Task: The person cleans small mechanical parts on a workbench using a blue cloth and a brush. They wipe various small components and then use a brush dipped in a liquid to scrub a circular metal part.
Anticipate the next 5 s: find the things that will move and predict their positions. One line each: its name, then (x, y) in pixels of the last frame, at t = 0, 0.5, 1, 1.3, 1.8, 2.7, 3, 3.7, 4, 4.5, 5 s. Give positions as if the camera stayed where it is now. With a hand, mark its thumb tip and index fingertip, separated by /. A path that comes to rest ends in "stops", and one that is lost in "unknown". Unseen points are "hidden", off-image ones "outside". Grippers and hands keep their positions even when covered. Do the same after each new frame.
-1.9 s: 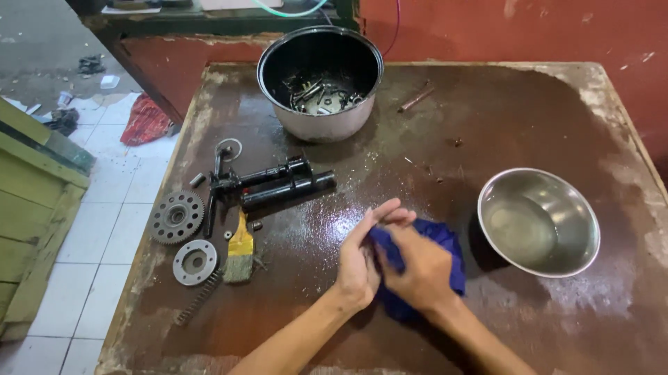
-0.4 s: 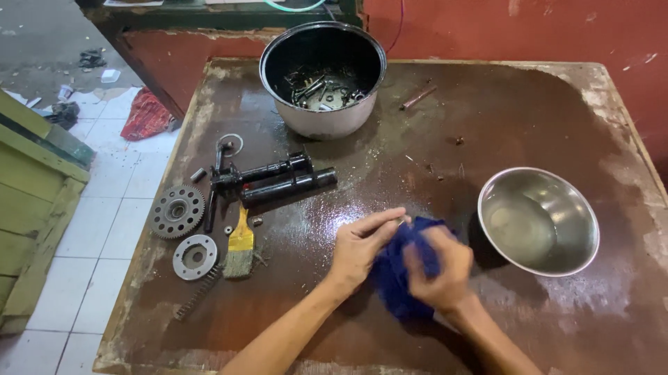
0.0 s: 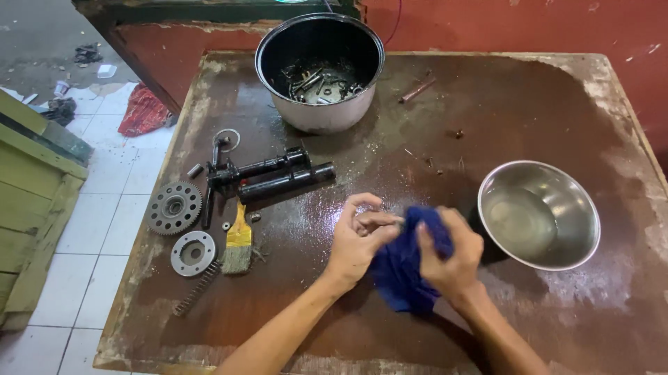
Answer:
blue cloth: (409, 260) (410, 261) (407, 261) (410, 260) (415, 259) (406, 263) (407, 265) (442, 260) (455, 254) (442, 250) (415, 255)
small metal bushing: (400, 221) (398, 232) (403, 232) (406, 232) (410, 232) hidden hidden (260, 237) stops
dark metal sleeve nut: (458, 133) (458, 133) (458, 133) (458, 133) (458, 133) hidden hidden hidden (465, 134) (429, 183) hidden
left hand: (392, 227)/(386, 202) (385, 238)/(363, 222) (390, 237)/(364, 225) (399, 241)/(374, 236) (400, 238)/(374, 222) (255, 239)/(249, 230) (272, 237)/(268, 223) (466, 140)/(462, 124) (460, 141)/(457, 135) (414, 186)/(429, 188) (390, 224)/(404, 219)
right hand: (420, 224)/(429, 214) (422, 229)/(426, 215) (420, 224)/(428, 212) (416, 226)/(425, 212) (428, 220)/(435, 210) (410, 255)/(415, 247) (415, 255)/(421, 248) (436, 292)/(436, 273) (440, 283)/(447, 263) (462, 218)/(475, 208) (404, 237)/(418, 224)

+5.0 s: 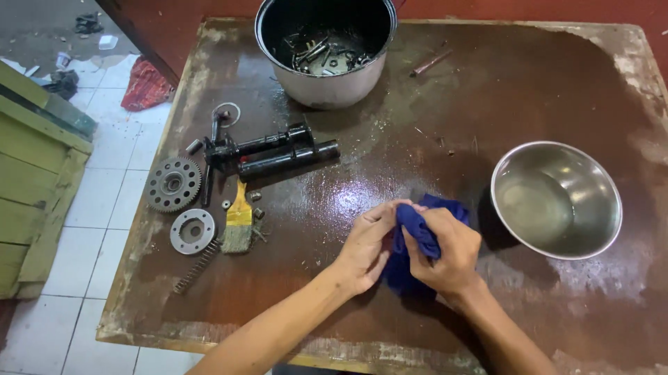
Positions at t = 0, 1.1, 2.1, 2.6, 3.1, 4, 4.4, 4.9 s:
left hand: (394, 207)/(410, 202) (395, 214)/(406, 203) (394, 212)/(410, 205) (408, 228)/(422, 210) (407, 224)/(412, 205) (406, 221)/(414, 211) (400, 213)/(416, 204) (394, 212)/(399, 199)
right hand: (409, 221)/(425, 209) (404, 237)/(412, 227) (396, 233)/(407, 219) (422, 224)/(423, 210) (436, 214)/(434, 203) (428, 221)/(433, 208) (430, 213)/(438, 205) (420, 212)/(428, 205)

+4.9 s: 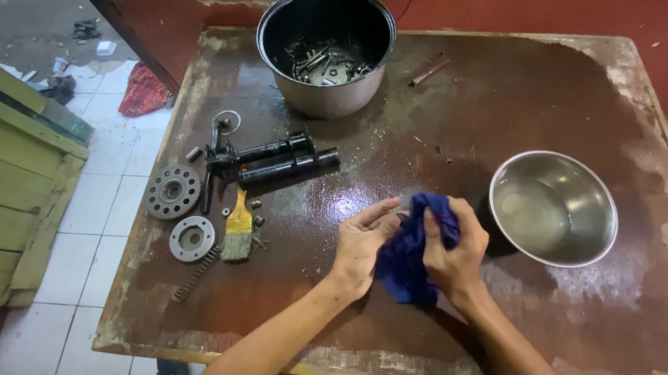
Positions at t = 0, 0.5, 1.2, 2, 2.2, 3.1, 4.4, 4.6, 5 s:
blue cloth: (415, 248) (414, 251) (428, 247) (426, 250) (420, 255) (430, 245) (423, 253) (419, 253) (428, 246)
left hand: (393, 217)/(398, 205) (391, 215)/(392, 186) (394, 219)/(382, 186) (398, 217)/(384, 185) (399, 219)/(383, 184) (398, 223)/(377, 188) (403, 233)/(387, 196) (400, 230)/(380, 196) (395, 228)/(380, 198)
right hand: (419, 218)/(426, 211) (401, 239)/(408, 226) (394, 241)/(402, 231) (406, 239)/(416, 227) (423, 220)/(429, 209) (395, 257)/(401, 244) (422, 229)/(438, 219) (414, 234)/(425, 225) (407, 242)/(419, 232)

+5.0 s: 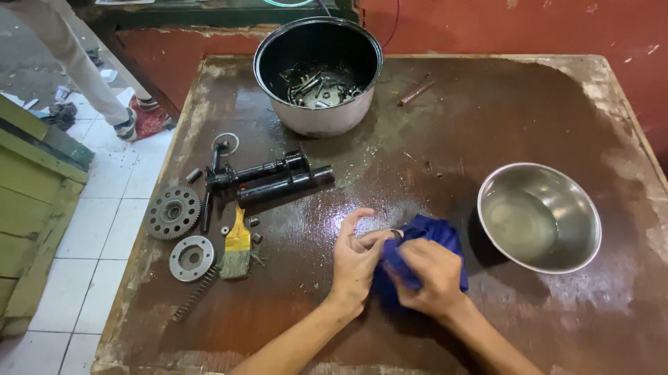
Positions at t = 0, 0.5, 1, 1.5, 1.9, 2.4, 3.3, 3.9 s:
blue cloth: (420, 255) (417, 261) (411, 262) (410, 266) (416, 262) (409, 262) (414, 264) (408, 266)
dark metal sleeve nut: (398, 233) (397, 233) (397, 233) (397, 233) hidden hidden hidden (310, 220)
left hand: (388, 239)/(373, 212) (398, 243)/(376, 213) (390, 237)/(370, 209) (392, 236)/(369, 208) (394, 237)/(370, 207) (394, 234)/(391, 212) (375, 228)/(388, 223) (316, 225)/(310, 216)
right hand: (399, 252)/(410, 242) (412, 236)/(424, 226) (405, 237)/(414, 227) (403, 242)/(409, 233) (413, 234)/(419, 224) (411, 228)/(420, 221) (389, 249)/(394, 236) (410, 243)/(416, 233)

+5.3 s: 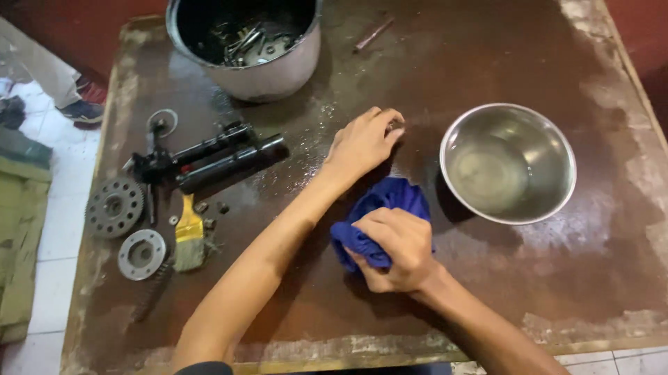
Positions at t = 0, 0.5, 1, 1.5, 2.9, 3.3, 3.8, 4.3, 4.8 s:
blue cloth: (378, 221) (379, 227) (373, 234) (367, 235) (372, 225) (366, 233) (362, 235) (362, 240) (361, 234)
tiny dark nut: (397, 125) (404, 128) hidden hidden (346, 207) hidden hidden hidden hidden
left hand: (401, 134)/(398, 125) (406, 128)/(400, 123) (352, 192)/(366, 189) (347, 203)/(360, 199) (342, 205)/(354, 203) (343, 206)/(357, 202) (341, 205)/(357, 200) (319, 189)/(336, 188) (213, 198)/(215, 191)
right hand: (348, 241)/(355, 226) (363, 224)/(373, 211) (370, 196)/(381, 184) (358, 209)/(360, 194) (356, 235)/(352, 219) (360, 218)/(358, 204) (357, 216)/(360, 203) (361, 242)/(350, 227) (364, 218)/(367, 208)

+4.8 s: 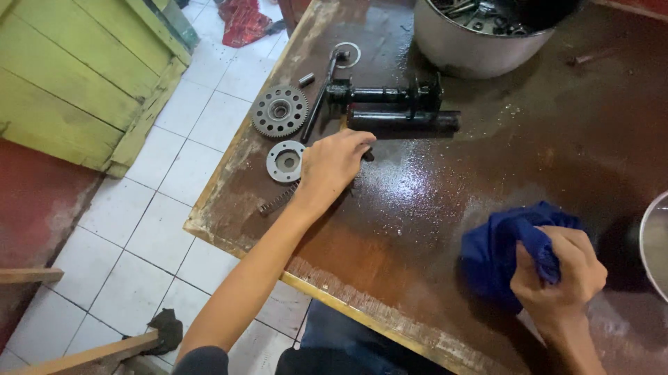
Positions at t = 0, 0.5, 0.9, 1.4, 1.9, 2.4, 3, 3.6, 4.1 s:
blue cloth: (511, 252) (524, 248) (556, 255) (561, 258) (556, 257) (544, 252) (530, 255) (538, 251) (546, 258)
small dark screw: (585, 151) (585, 151) (586, 159) (586, 170) (524, 217) hidden hidden hidden hidden
left hand: (365, 146)/(368, 140) (544, 147)/(548, 135) (574, 155)/(564, 139) (581, 177)/(578, 170) (515, 207)/(525, 209) (505, 223)/(512, 215) (516, 231)/(527, 227) (497, 228)/(524, 215) (492, 228)/(502, 222)
right hand: (519, 238)/(540, 231) (520, 250)/(545, 240) (517, 259)/(552, 249) (550, 246)/(582, 241) (523, 236)/(548, 228) (509, 240)/(536, 234) (519, 238)/(538, 230) (514, 236)/(530, 228) (531, 236)/(561, 230)

